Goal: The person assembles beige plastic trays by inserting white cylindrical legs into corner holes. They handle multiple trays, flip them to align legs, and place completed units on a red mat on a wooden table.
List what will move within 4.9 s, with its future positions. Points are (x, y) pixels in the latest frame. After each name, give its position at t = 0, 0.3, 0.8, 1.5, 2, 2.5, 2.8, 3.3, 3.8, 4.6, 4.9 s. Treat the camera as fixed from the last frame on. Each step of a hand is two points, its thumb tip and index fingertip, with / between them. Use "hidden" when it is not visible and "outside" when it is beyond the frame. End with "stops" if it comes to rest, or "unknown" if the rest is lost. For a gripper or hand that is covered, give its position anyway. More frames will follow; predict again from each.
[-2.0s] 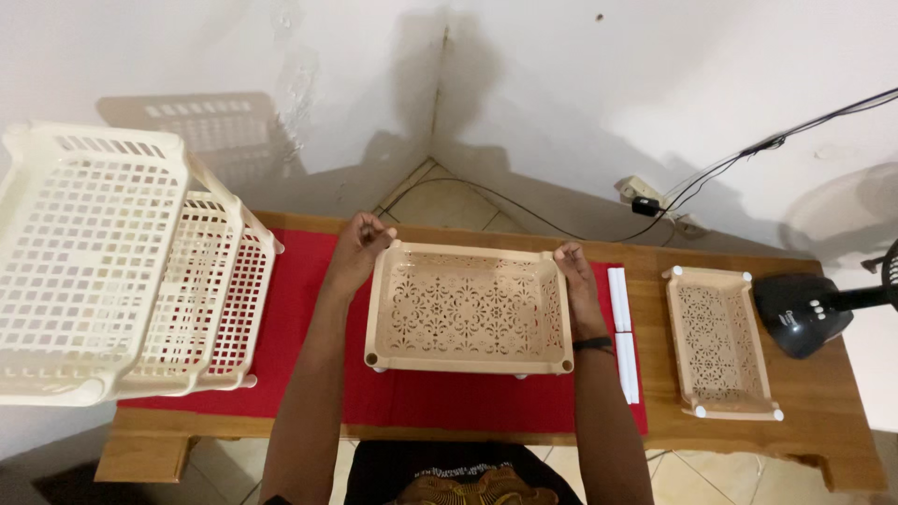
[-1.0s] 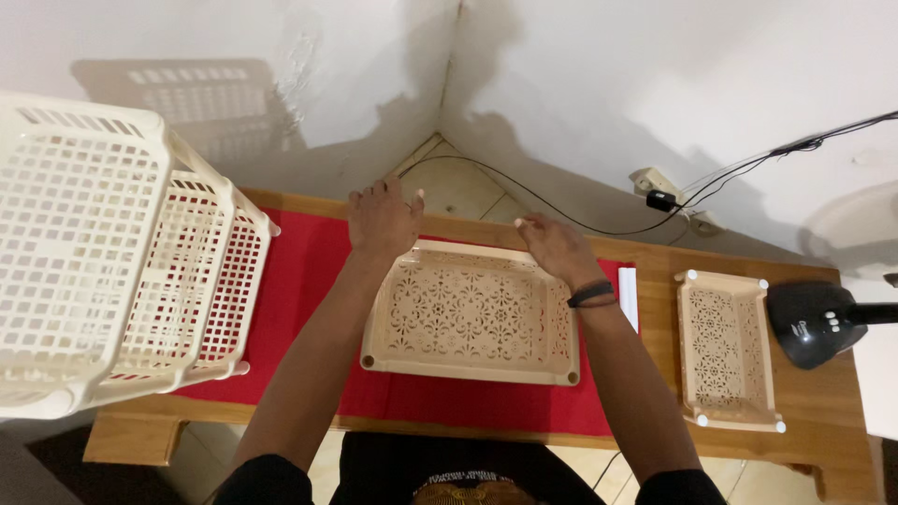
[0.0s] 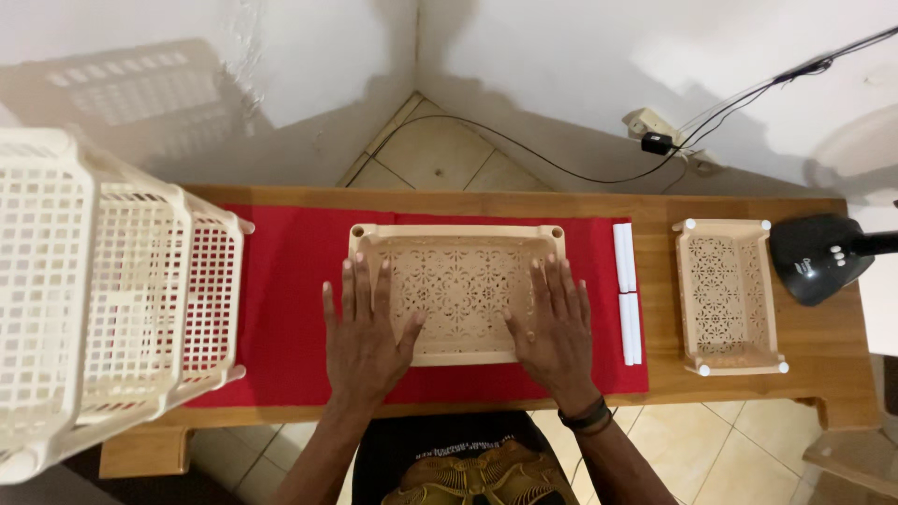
left hand: (419, 320)/(381, 269) (429, 324)/(384, 268) (444, 327)/(410, 276) (444, 316)/(425, 266) (445, 309)/(427, 266) (446, 309)/(424, 266) (449, 310)/(427, 268) (453, 319)/(436, 278) (502, 319)/(474, 282) (612, 326)/(588, 282) (648, 331)/(626, 287)
right hand: (506, 317)/(538, 267) (504, 314)/(542, 263) (484, 321)/(519, 263) (470, 312)/(486, 265) (469, 311)/(483, 265) (470, 309)/(484, 264) (473, 307)/(484, 262) (481, 309)/(492, 263) (545, 327)/(552, 278) (619, 305)/(638, 257) (658, 296)/(679, 254)

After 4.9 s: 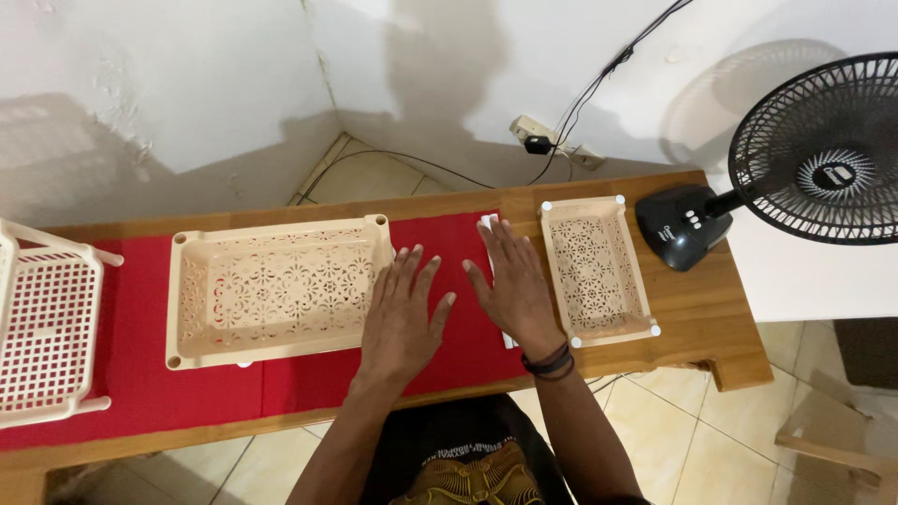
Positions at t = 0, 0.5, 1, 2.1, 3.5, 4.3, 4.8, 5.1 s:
white cylindrical plastic leg: (487, 227) (487, 227) (487, 227) (491, 246) (535, 242) (547, 253) (512, 269) (451, 270)
left hand: (451, 297)/(432, 259) (524, 288)/(508, 258) (510, 285)/(496, 263) (504, 269)/(482, 269) (527, 269)/(549, 264) (539, 284)/(561, 282) (509, 303)/(534, 301) (449, 304)/(476, 299)
right hand: (468, 265)/(485, 224) (531, 256)/(536, 219) (504, 242)/(505, 215) (483, 229)/(483, 213) (539, 203)/(515, 192) (553, 213)/(521, 195) (514, 227)/(481, 209) (450, 224)/(421, 208)

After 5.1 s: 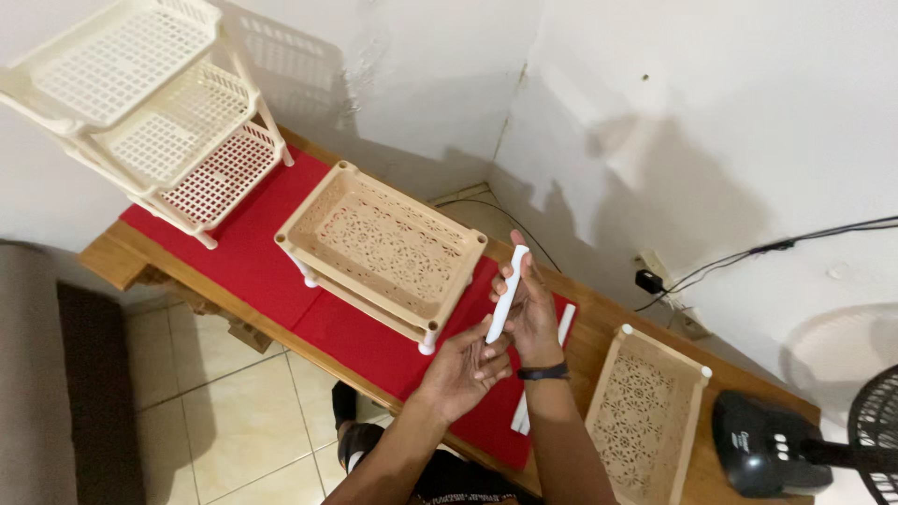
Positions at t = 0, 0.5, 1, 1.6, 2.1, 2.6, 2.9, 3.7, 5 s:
white cylindrical plastic leg: (507, 295) (388, 224) (330, 198) (291, 182) (275, 177) (301, 190) (333, 198) (369, 234) (369, 222)
left hand: (486, 319)/(511, 330) (364, 245)/(384, 258) (303, 206)/(323, 225) (283, 212)/(303, 225) (249, 189)/(264, 190) (277, 163)/(301, 164) (319, 167)/(347, 176) (345, 253)/(355, 222) (381, 186)/(402, 193)
right hand: (530, 258)/(514, 235) (407, 185)/(408, 175) (351, 162)/(359, 156) (288, 133)/(291, 129) (298, 168)/(303, 157) (316, 241)/(330, 232) (329, 255)/(341, 253) (393, 231)/(384, 220) (361, 258)/(342, 239)

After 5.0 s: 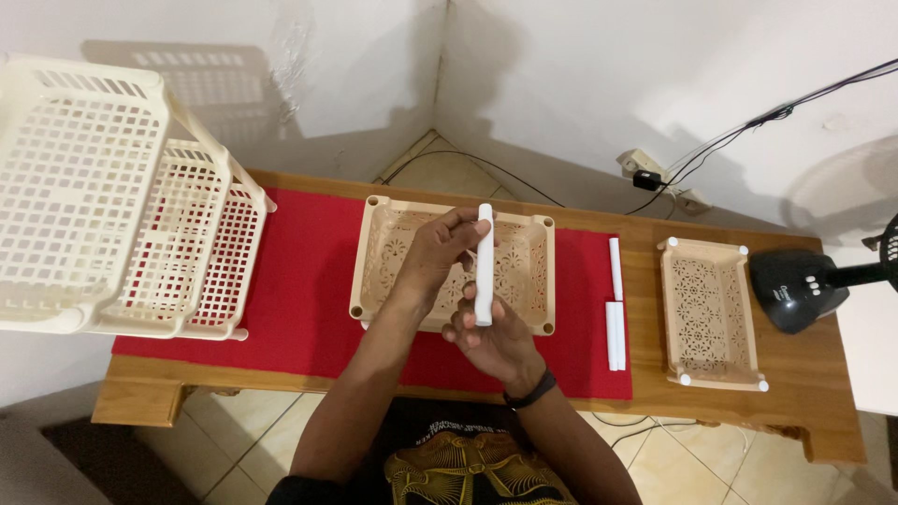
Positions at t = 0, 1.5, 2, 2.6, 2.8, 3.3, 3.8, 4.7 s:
white cylindrical plastic leg: (484, 265) (510, 269) (495, 273) (466, 272) (444, 267) (399, 280) (371, 285) (369, 289)
left hand: (486, 226)/(490, 218) (512, 333)/(515, 327) (481, 304)/(477, 296) (460, 295)/(451, 276) (443, 296)/(428, 270) (395, 310)/(390, 297) (370, 315)/(365, 302) (365, 314)/(365, 297)
right hand: (500, 305)/(469, 295) (528, 230)/(498, 228) (518, 241)/(512, 239) (462, 276)/(469, 238) (443, 272)/(453, 249) (408, 275)/(406, 261) (372, 271)/(370, 266) (373, 276)/(374, 272)

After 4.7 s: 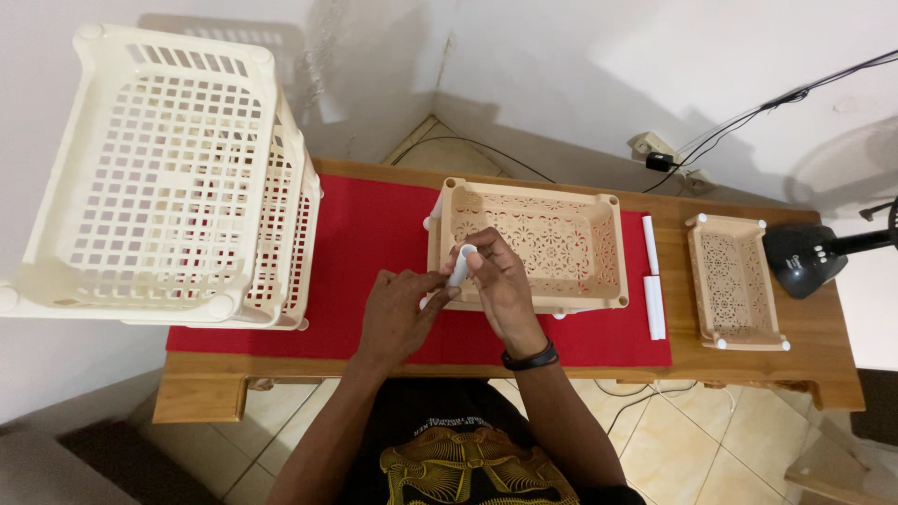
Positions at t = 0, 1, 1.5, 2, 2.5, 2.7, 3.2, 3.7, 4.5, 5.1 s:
white cylindrical plastic leg: (460, 268) (454, 291) (448, 288) hidden hidden hidden hidden hidden hidden (453, 297)
left hand: (458, 293)/(450, 277) (436, 285)/(446, 283) (429, 291)/(404, 235) (528, 287)/(520, 248) (520, 287)/(519, 261) (506, 285)/(515, 269) (489, 286)/(504, 263) (518, 288)/(507, 261) (534, 284)/(522, 253) (473, 291)/(475, 287)
right hand: (471, 253)/(467, 250) (480, 265)/(462, 252) (449, 304)/(473, 246) (457, 307)/(446, 276) (447, 311)/(429, 282) (447, 319)/(438, 300) (433, 312)/(429, 287) (431, 314)/(426, 287) (439, 287)/(423, 271) (423, 306)/(430, 278)

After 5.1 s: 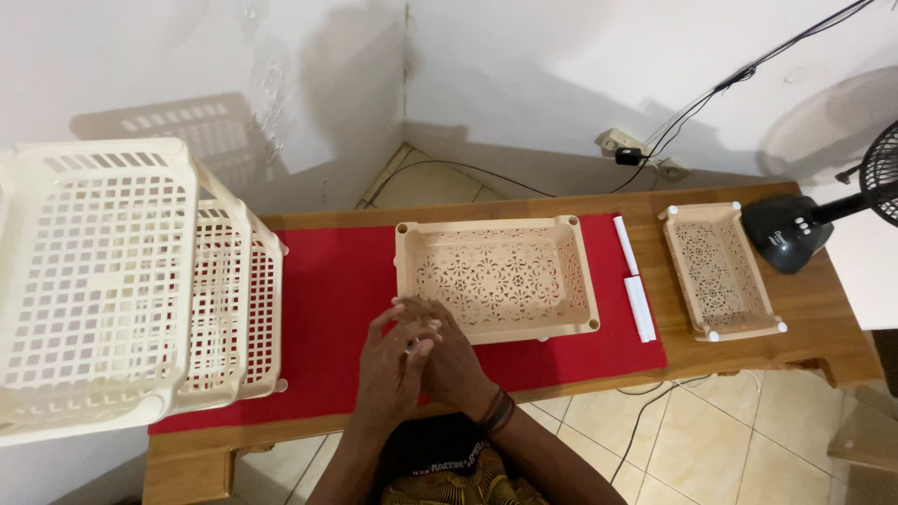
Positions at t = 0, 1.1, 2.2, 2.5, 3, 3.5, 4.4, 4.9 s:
left hand: (427, 341)/(432, 333) (399, 332)/(409, 356) (398, 349)/(409, 359) (396, 354)/(413, 342) (422, 351)/(388, 313) (487, 362)/(463, 314) (499, 347)/(480, 303) (581, 359)/(551, 300)
right hand: (392, 353)/(395, 324) (400, 356)/(401, 322) (394, 366)/(394, 314) (413, 355)/(420, 306) (457, 343)/(470, 297) (487, 343)/(505, 296) (521, 334)/(539, 292) (603, 331)/(622, 284)

